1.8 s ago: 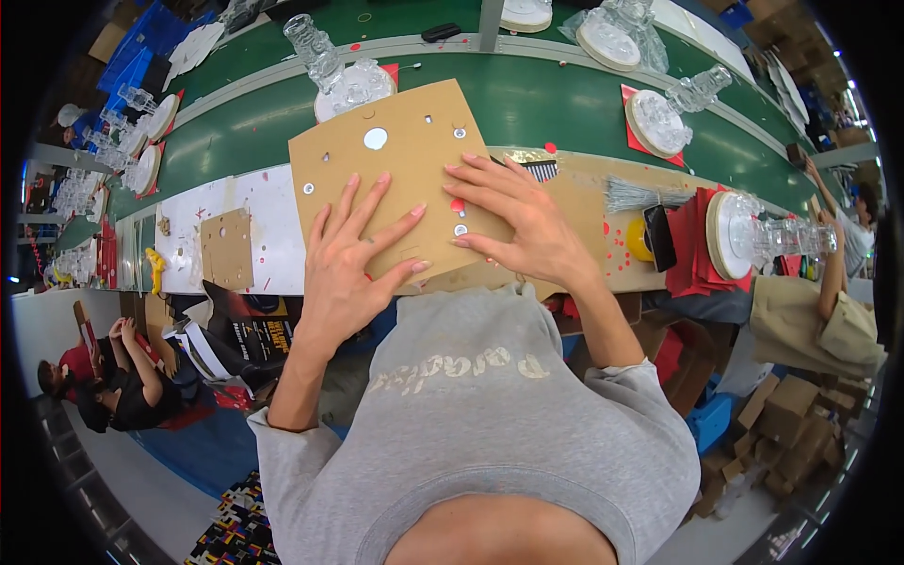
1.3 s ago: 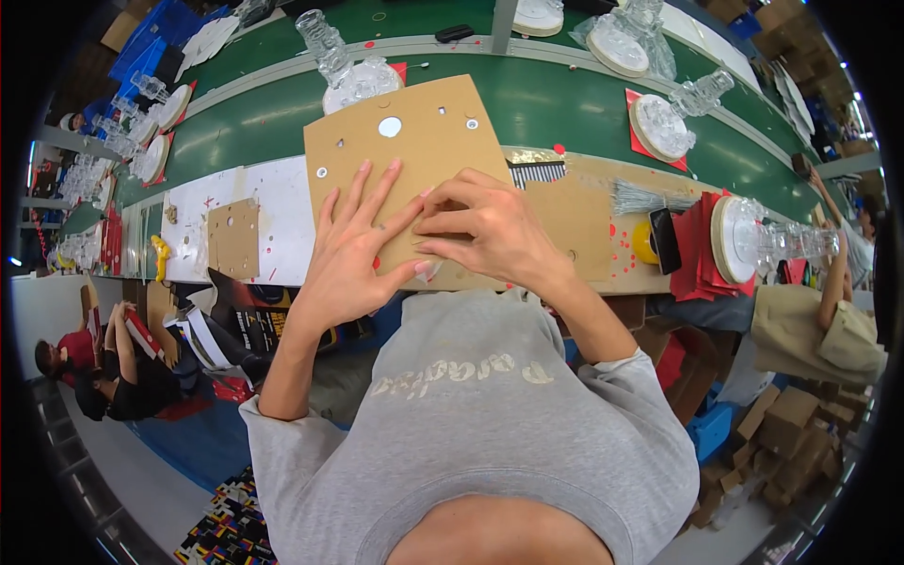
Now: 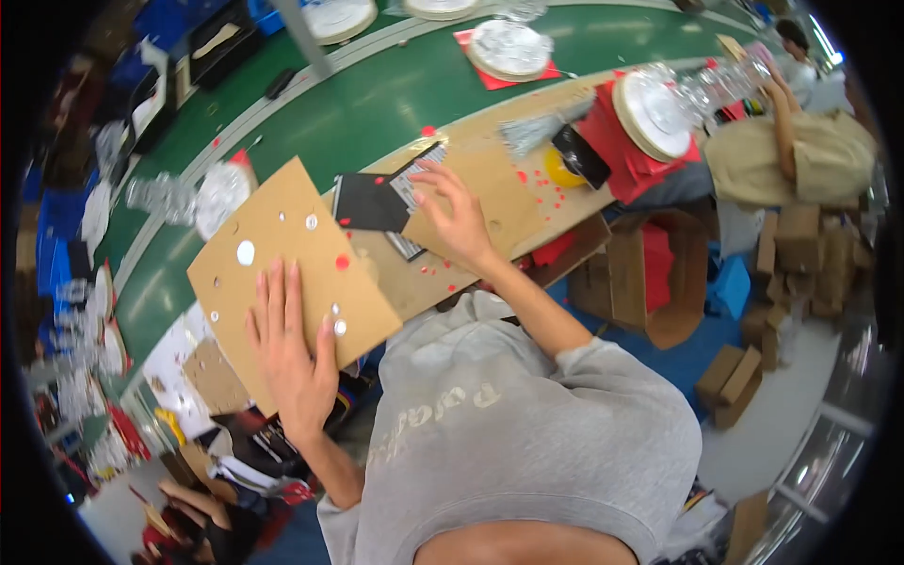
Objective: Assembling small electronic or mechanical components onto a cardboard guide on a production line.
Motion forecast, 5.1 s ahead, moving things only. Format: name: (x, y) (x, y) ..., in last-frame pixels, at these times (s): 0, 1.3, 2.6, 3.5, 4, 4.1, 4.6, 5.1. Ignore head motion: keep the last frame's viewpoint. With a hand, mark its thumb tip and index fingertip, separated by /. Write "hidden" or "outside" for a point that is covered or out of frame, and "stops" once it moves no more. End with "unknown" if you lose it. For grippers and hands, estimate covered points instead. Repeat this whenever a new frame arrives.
brown cardboard panel with holes and white clips: (292, 287) (297, 260) (284, 276) (286, 273) (280, 274) (287, 274) (300, 260) (277, 278)
thin silver wire tie: hidden hidden (449, 196) (427, 222) (425, 203) (437, 190) (410, 224) (349, 266)
left hand: (326, 321)/(294, 266) (352, 344)/(335, 267) (348, 339)/(333, 294) (351, 336)/(334, 300) (335, 296)/(322, 286) (344, 297)/(335, 289) (323, 308)/(320, 299) (277, 323)/(266, 328)
right hand: (426, 204)/(417, 176) (448, 153)/(444, 146) (397, 276)/(350, 274) (401, 263)/(366, 260) (396, 281)/(362, 267) (395, 293)/(359, 263) (408, 309)/(344, 227) (356, 321)/(302, 262)

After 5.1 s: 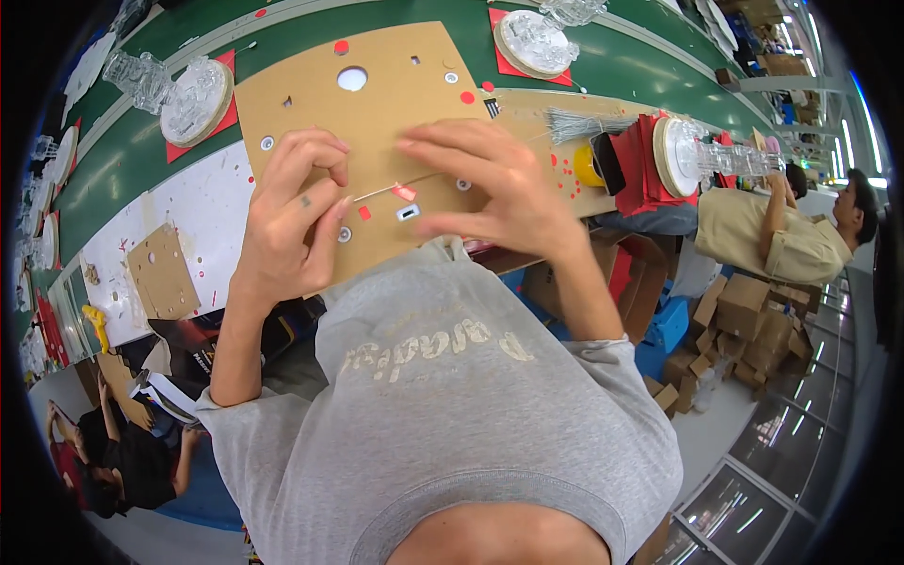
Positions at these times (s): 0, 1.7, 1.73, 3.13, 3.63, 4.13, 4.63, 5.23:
brown cardboard panel with holes and white clips: (370, 150) (356, 174) (355, 173) (352, 169) (356, 169) (362, 166) stops
thin silver wire tie: (473, 167) (344, 212) (344, 212) (331, 219) (334, 224) (432, 185) (347, 226) (475, 172)
left hand: (339, 205)/(330, 205) (341, 264)/(326, 247) (340, 264)/(325, 246) (337, 262)/(314, 237) (339, 263)/(313, 238) (348, 260)/(325, 242) (345, 270)/(326, 252) (348, 266)/(330, 248)
right hand: (427, 231)/(405, 144) (393, 214)/(352, 205) (393, 218)/(351, 206) (399, 233)/(336, 211) (401, 236)/(339, 214) (412, 226)/(364, 207) (413, 240)/(360, 216) (393, 243)/(350, 224)

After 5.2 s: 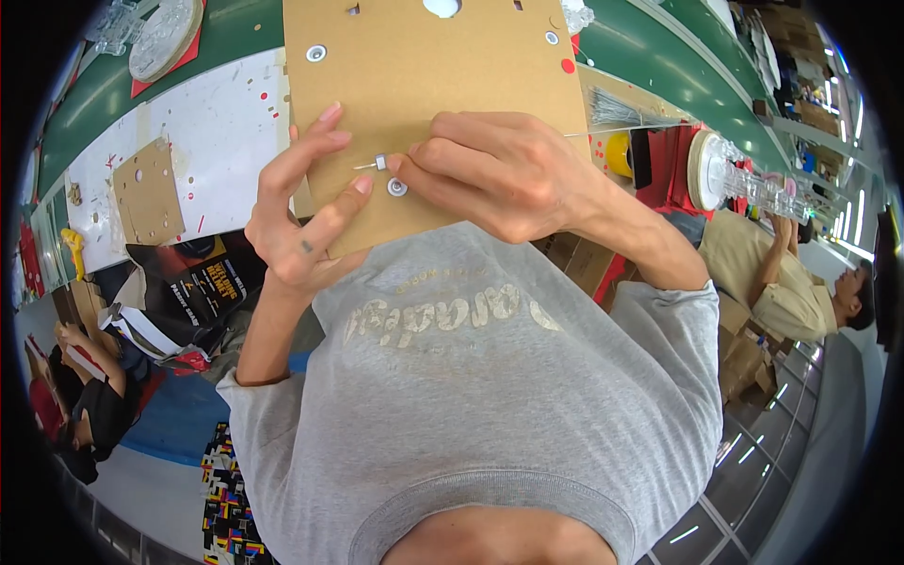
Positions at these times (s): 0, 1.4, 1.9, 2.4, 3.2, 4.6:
brown cardboard panel with holes and white clips: (431, 96) (457, 71) (397, 87) (391, 103) (455, 140) (468, 157)
thin silver wire tie: (568, 136) (514, 128) (529, 142) (510, 155) (576, 219) (588, 200)
left hand: (382, 207)/(372, 183) (296, 134)/(296, 145) (247, 179)/(246, 183) (289, 109)/(280, 96) (476, 201)/(515, 133) (474, 172)/(512, 103)
right hand: (448, 191)/(405, 157) (394, 224)/(400, 154) (378, 252)/(341, 180) (366, 269)/(327, 205) (744, 76)/(731, 37) (561, 118)/(551, 97)

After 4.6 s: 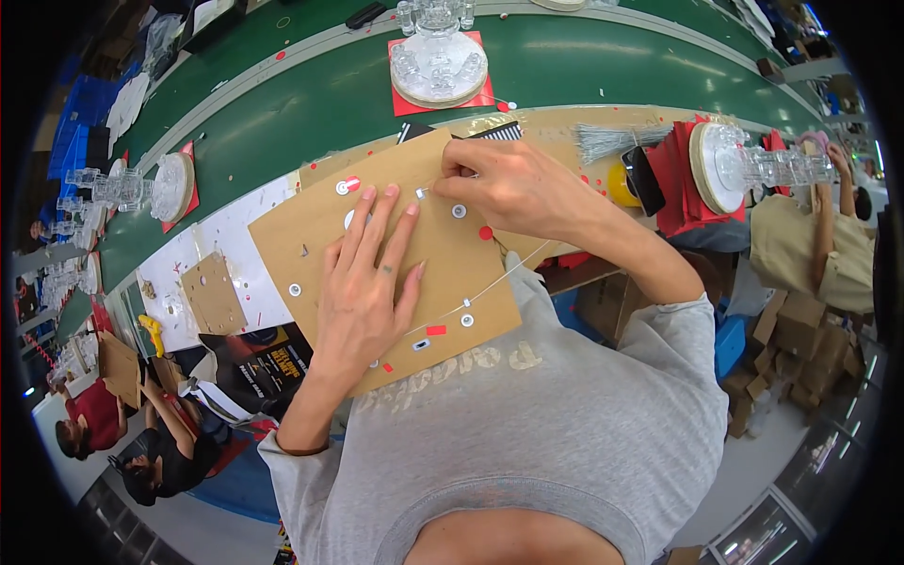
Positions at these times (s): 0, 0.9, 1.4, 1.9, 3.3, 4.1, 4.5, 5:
thin silver wire tie: (517, 266) (518, 265) (516, 267) (514, 264) (521, 245) (525, 227) (527, 223) (520, 255)
left hand: (409, 268)/(411, 207) (416, 270)/(414, 206) (413, 271)/(411, 208) (410, 265)/(382, 193) (325, 231)/(316, 229) (311, 233)/(306, 205) (326, 245)/(317, 213) (324, 244)/(313, 211)
right hand: (470, 198)/(449, 185) (479, 192)/(450, 187) (475, 198)/(446, 190) (474, 202)/(455, 185) (367, 230)/(354, 226) (377, 229)/(351, 229) stops

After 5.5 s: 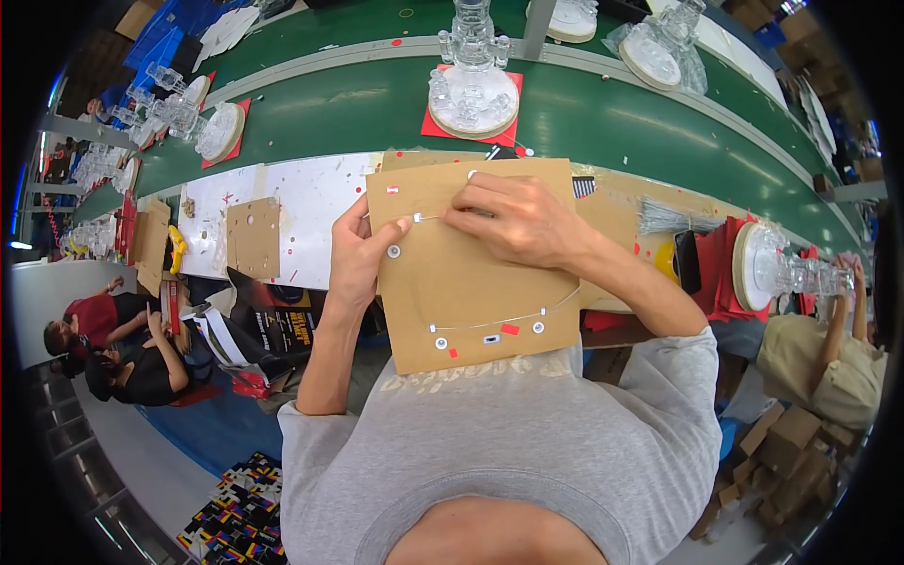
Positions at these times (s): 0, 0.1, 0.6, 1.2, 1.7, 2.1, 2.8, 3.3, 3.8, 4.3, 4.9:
brown cardboard panel with holes and white clips: (475, 263) (476, 263) (477, 264) (468, 261) (470, 256) (454, 238) (455, 225) (433, 208) (438, 230) (411, 235) (433, 266)
thin silver wire tie: (578, 285) (579, 286) (577, 285) (512, 315) (566, 238) (542, 216) (527, 204) (509, 202) (515, 237) (419, 295) (430, 333)
left hand: (406, 222)/(402, 186) (407, 221)/(403, 186) (405, 233)/(402, 191) (413, 217)/(398, 195) (402, 214)/(399, 218) (364, 211)/(363, 205) (362, 189)/(367, 192) (338, 174)/(345, 176) (329, 225)/(329, 221) (370, 213)/(348, 168) (378, 207)/(386, 194)
right hand: (472, 230)/(450, 213) (474, 231)/(452, 215) (467, 235)/(443, 217) (474, 214)/(444, 208) (482, 287)/(452, 231) (443, 294)/(413, 226) (523, 245)/(534, 206) (505, 250)/(514, 217) (404, 179)/(421, 126) (455, 169)/(499, 126) (458, 185)/(453, 169)

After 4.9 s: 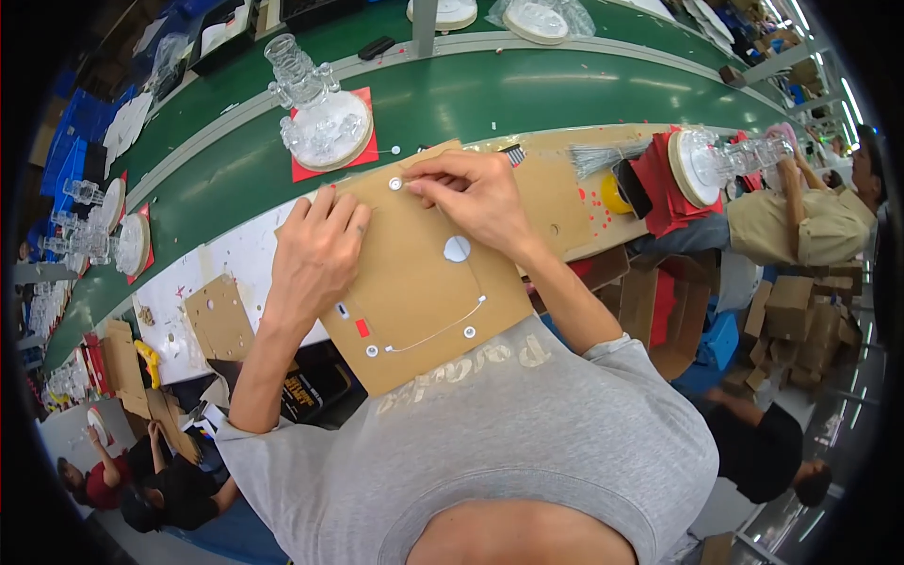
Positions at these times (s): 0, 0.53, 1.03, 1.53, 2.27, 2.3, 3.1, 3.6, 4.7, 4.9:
brown cardboard panel with holes and white clips: (420, 268) (403, 269) (418, 270) (421, 272) (421, 283) (421, 282) (408, 281) (401, 266) (439, 253) (433, 241)
thin silver wire tie: (441, 332) (437, 331) (453, 331) (454, 333) (448, 326) (447, 324) (435, 331) (416, 321) (435, 307) (440, 297)
left hand: (346, 234)/(350, 217) (348, 228)/(346, 216) (367, 224)/(367, 208) (363, 235)/(379, 214) (351, 223)/(354, 218) (348, 225)/(356, 219) (352, 249)/(349, 241) (380, 213)/(373, 206) (381, 250)/(362, 204) (377, 239)/(359, 195)
right hand: (416, 186)/(407, 172) (402, 182)/(395, 176) (411, 200)/(397, 194) (405, 217)/(400, 209) (383, 224)/(391, 214) (381, 223)/(389, 215) (360, 222)/(355, 220) (323, 215)/(327, 218) (389, 209)/(384, 198) (391, 204)/(394, 190)

